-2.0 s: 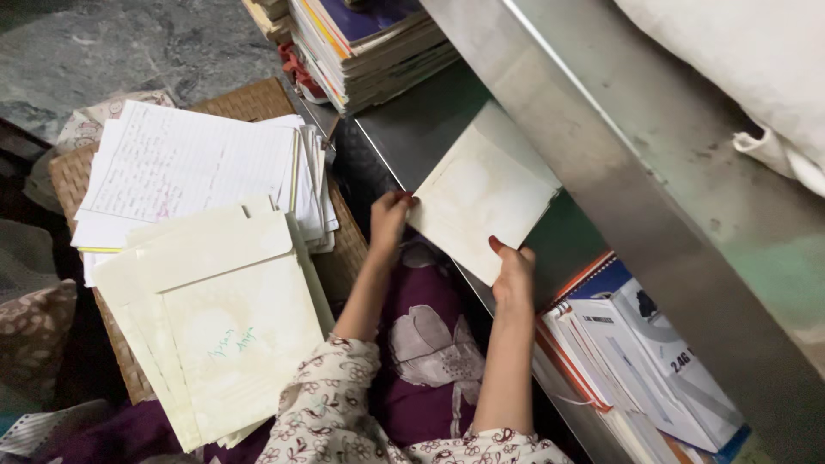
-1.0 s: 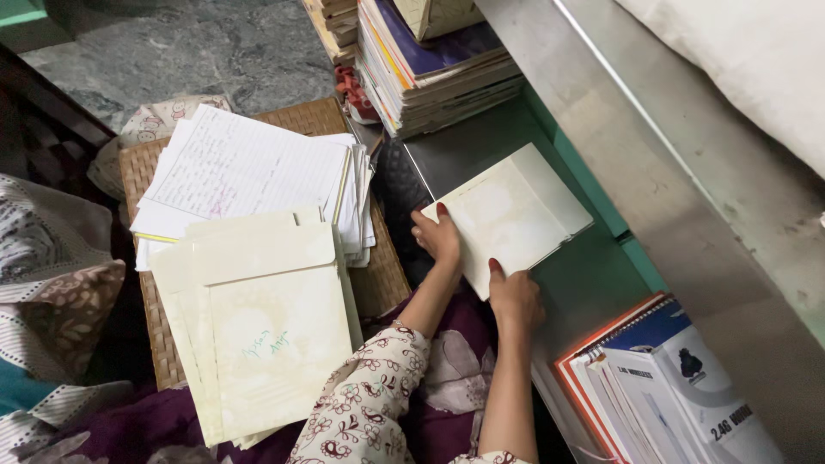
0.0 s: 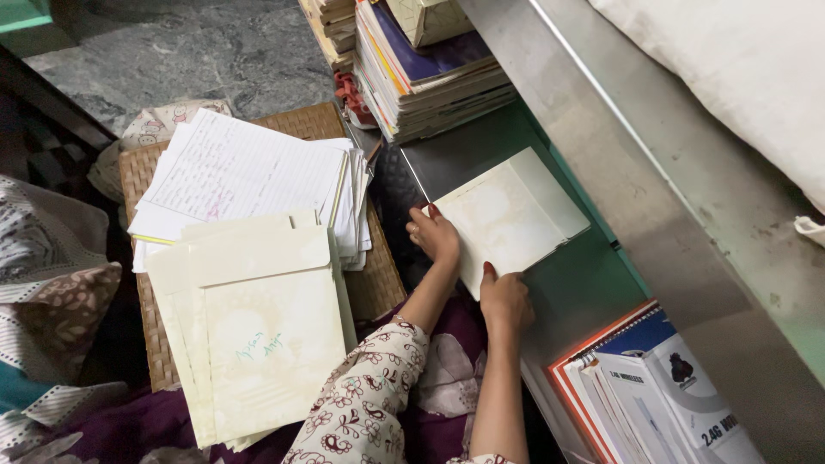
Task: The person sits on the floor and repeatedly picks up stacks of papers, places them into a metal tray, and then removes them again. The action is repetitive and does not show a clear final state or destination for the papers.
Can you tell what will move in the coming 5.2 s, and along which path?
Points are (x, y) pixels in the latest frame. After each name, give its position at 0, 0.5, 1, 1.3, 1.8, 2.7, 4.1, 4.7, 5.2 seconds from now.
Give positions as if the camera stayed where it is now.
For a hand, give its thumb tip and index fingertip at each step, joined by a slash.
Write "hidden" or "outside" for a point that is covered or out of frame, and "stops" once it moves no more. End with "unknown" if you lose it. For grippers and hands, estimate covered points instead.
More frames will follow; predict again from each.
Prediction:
cream envelope with green writing: (268, 333) (268, 333) (277, 336) (280, 331) (253, 306) (505, 196) (504, 205) (506, 234) (506, 234)
cream paper envelope: hidden hidden hidden hidden (234, 316) (234, 316) (234, 316) (260, 330) (334, 281)
left hand: (433, 208)/(425, 209) (353, 235)/(307, 219) (258, 385)/(208, 361) (262, 390)/(205, 366) (215, 375)/(170, 361) (433, 215)/(417, 203) (437, 210)/(413, 198) (220, 373)/(173, 352) (276, 386)/(227, 356)
right hand: (487, 263)/(513, 282) (392, 278)/(418, 281) (299, 341)/(343, 314) (323, 316)/(349, 292) (312, 330)/(329, 301) (499, 262)/(506, 261) (501, 257)/(524, 257) (291, 350)/(331, 321) (385, 293)/(389, 281)

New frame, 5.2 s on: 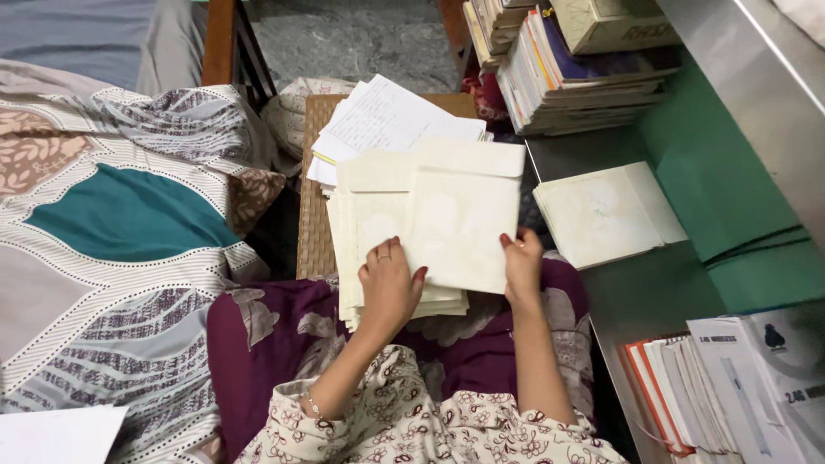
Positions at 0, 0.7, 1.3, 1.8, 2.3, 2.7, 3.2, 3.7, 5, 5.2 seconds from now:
cream paper envelope: (465, 215) (603, 174) (607, 199) (612, 199) (613, 197) (611, 204) (611, 204) (611, 204) hidden hidden
cream paper envelope: (384, 226) (384, 226) (384, 226) (384, 226) (384, 226) (384, 226) (413, 227) (466, 191) (613, 193) (613, 194)
left hand: (422, 272)/(393, 239) (526, 213)/(524, 169) (552, 205)/(555, 156) (544, 185)/(550, 168) (545, 192)/(551, 154) (474, 231)/(460, 169) (396, 271)/(368, 241) (428, 262)/(390, 224) (566, 182)/(547, 164) (565, 184)/(545, 163)
right hand: (502, 236)/(505, 229) (601, 229)/(619, 218) (608, 231)/(616, 239) (602, 234)/(609, 249) (600, 235)/(610, 244) (521, 211)/(535, 208) (444, 247)/(463, 239) (504, 224)/(509, 218) (605, 232)/(607, 238) (598, 233)/(602, 240)

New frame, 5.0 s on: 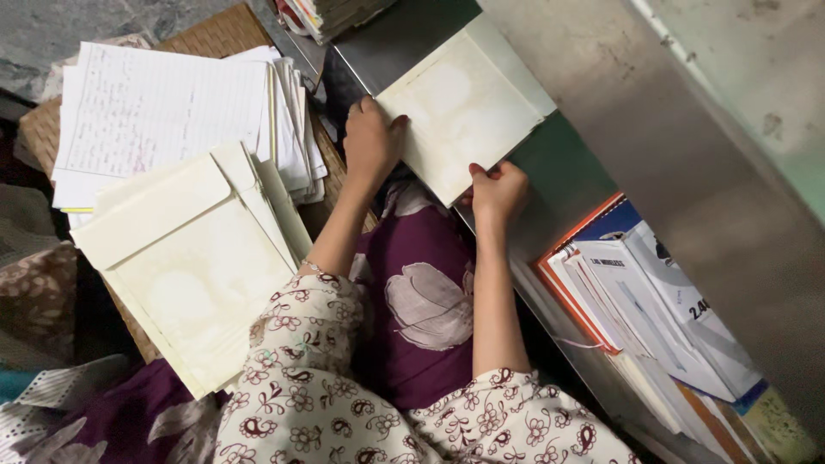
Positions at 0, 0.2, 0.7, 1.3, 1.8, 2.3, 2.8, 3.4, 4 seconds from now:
cream paper envelope: (464, 108) (465, 109) (478, 117) (478, 117) (478, 117) (478, 117) (478, 117) hidden hidden
cream paper envelope: (193, 273) (193, 273) (193, 273) (239, 279) (241, 270) (264, 202) (375, 112) (454, 107) (461, 106)
left hand: (404, 119)/(372, 104) (404, 121)/(371, 103) (321, 182)/(289, 154) (220, 362)/(184, 367) (227, 352)/(158, 349) (226, 316)/(171, 298) (287, 154)/(282, 134) (379, 110)/(366, 100) (385, 117)/(367, 100)
right hand: (472, 165)/(477, 171) (467, 166)/(473, 173) (430, 177)/(448, 157) (253, 286)/(291, 249) (277, 252)/(298, 228) (344, 194)/(339, 176) (424, 153)/(430, 140) (465, 161)/(469, 162) (477, 168)/(486, 164)

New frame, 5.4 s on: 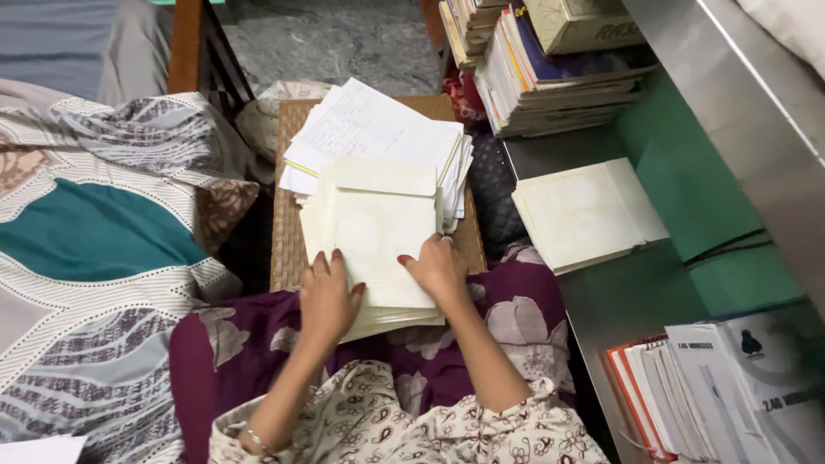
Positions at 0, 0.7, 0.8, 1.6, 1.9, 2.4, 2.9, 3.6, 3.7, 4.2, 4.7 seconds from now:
cream paper envelope: (384, 236) (399, 238) (397, 237) (446, 198) (552, 186) (587, 213) (582, 207) (580, 206) (580, 207) (592, 214) (592, 214)
cream paper envelope: hidden hidden hidden (368, 236) (368, 236) (368, 236) (368, 236) (368, 236) (368, 236) (368, 236) (398, 235)
left hand: (360, 287)/(332, 251) (393, 314)/(363, 267) (392, 314)/(363, 268) (423, 272)/(392, 215) (488, 222)/(481, 189) (534, 199)/(536, 183) (528, 197)/(524, 184) (524, 198)/(511, 175) (524, 202)/(510, 178) (455, 190)/(432, 156) (377, 290)/(347, 267)
right hand: (399, 259)/(436, 244) (428, 250)/(439, 232) (432, 247)/(443, 231) (490, 223)/(491, 210) (568, 238)/(574, 223) (575, 255)/(583, 263) (570, 248)/(577, 258) (565, 250)/(578, 252) (565, 251)/(578, 253) (553, 225)/(574, 223) (411, 255)/(452, 240)

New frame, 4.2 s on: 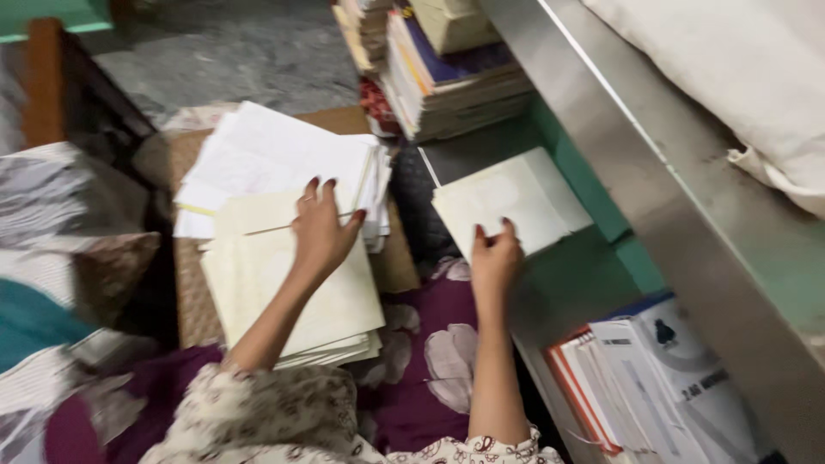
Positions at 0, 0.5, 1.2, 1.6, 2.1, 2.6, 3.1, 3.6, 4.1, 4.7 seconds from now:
cream paper envelope: (303, 273) (321, 266) (325, 240) (404, 201) (498, 195) (503, 204) (509, 201) (511, 195) (506, 208) (506, 208)
cream paper envelope: hidden hidden hidden (281, 270) (281, 270) (281, 270) (281, 270) (281, 270) (281, 270) (296, 279)
left hand: (362, 214)/(331, 181) (296, 339)/(259, 319) (260, 303)/(239, 295) (336, 235)/(318, 208) (460, 187)/(442, 157) (478, 184)/(462, 158) (478, 187)/(462, 160) (476, 186)/(459, 159) (369, 252)/(345, 223) (282, 341)/(241, 319)
right hand: (476, 230)/(499, 223) (329, 292)/(371, 266) (372, 261)/(372, 249) (442, 243)/(449, 232) (494, 240)/(503, 236) (502, 246)/(519, 241) (490, 239)/(509, 237) (488, 233)/(504, 240) (406, 241)/(421, 232) (329, 310)/(363, 293)

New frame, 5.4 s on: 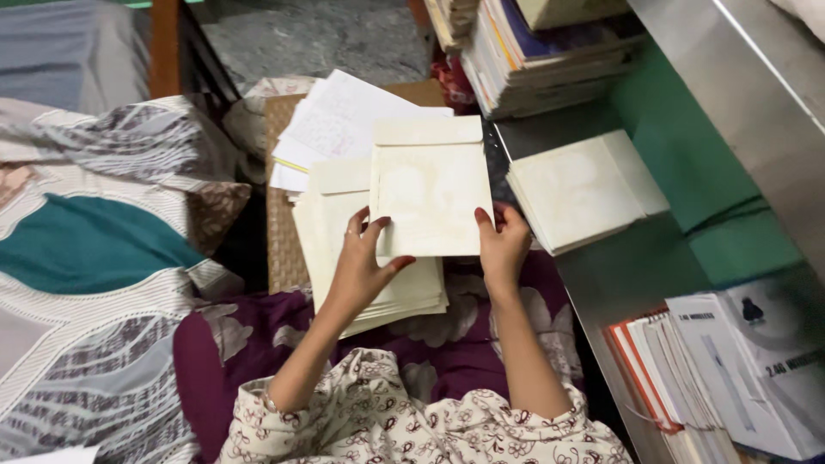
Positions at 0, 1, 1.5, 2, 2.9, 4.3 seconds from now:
cream paper envelope: (431, 187) (588, 181) (593, 180) (589, 180) (581, 185) (581, 185)
cream paper envelope: (355, 238) (355, 238) (355, 238) (355, 238) (372, 232) (457, 166)
left hand: (415, 259)/(387, 216) (565, 172)/(555, 120) (554, 171)/(555, 128) (551, 170)/(553, 132) (365, 274)/(331, 248) (403, 197)/(399, 184)
right hand: (477, 212)/(489, 206) (570, 225)/(579, 235) (571, 221)/(581, 233) (573, 213)/(595, 217) (401, 255)/(423, 233) (506, 217)/(513, 204)

